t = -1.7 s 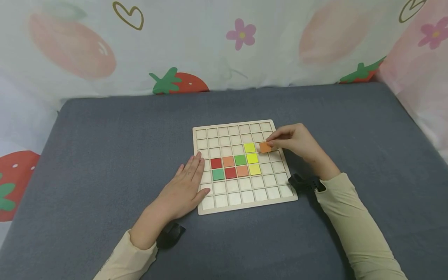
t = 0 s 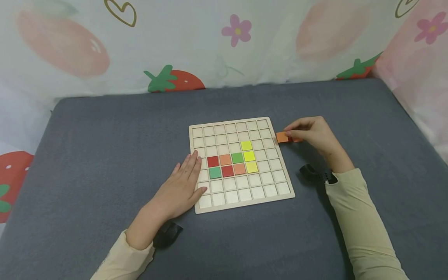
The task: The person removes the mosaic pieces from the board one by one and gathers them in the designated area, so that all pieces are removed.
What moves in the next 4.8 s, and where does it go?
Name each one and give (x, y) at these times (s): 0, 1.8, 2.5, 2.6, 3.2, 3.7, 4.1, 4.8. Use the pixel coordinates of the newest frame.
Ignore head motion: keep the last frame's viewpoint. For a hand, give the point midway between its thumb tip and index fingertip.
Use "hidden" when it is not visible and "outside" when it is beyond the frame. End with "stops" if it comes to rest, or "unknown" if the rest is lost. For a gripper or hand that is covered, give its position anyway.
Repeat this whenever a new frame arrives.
orange square tile: (282, 137) (295, 135) (299, 134) (301, 134) (307, 134) stops
right hand: (278, 132) (289, 130) (293, 130) (295, 129) (300, 129) stops

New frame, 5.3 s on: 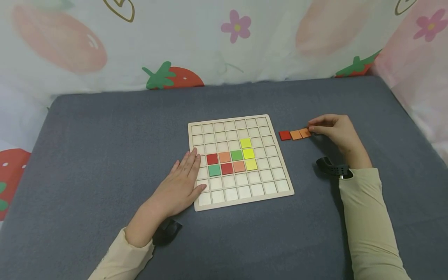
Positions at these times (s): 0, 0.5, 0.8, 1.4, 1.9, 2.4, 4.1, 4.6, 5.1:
right hand: (299, 127) (291, 126) (276, 129) (254, 134) (245, 140) (244, 141) (244, 142) (246, 139) (247, 137)

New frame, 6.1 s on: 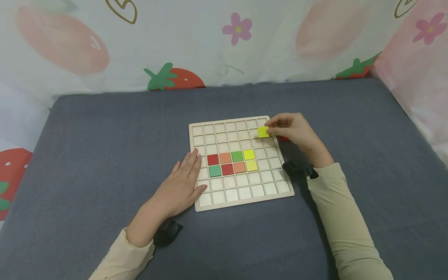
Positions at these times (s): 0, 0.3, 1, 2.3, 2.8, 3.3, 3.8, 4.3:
yellow square tile: (263, 132) (271, 128) (281, 127) (303, 122) (313, 125) (319, 128) stops
right hand: (260, 130) (267, 127) (277, 126) (297, 120) (305, 121) (311, 122) (312, 124) (313, 127)

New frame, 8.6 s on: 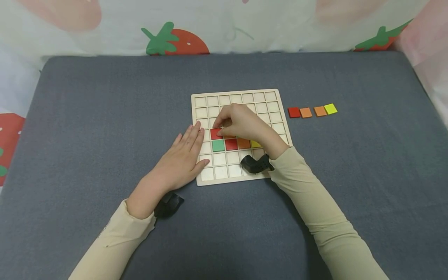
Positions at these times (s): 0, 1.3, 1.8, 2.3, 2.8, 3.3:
red square tile: (216, 135) (216, 134) (217, 134) (216, 133) (225, 131) (238, 134)
right hand: (214, 133) (214, 132) (215, 131) (215, 129) (224, 127) (237, 129)

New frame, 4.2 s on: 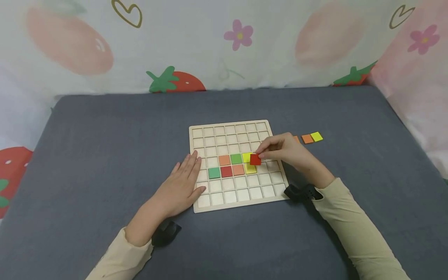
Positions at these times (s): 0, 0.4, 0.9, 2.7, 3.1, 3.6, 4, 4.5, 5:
red square tile: (255, 159) (271, 153) (283, 151) (286, 154) stops
right hand: (253, 154) (268, 148) (278, 146) stops

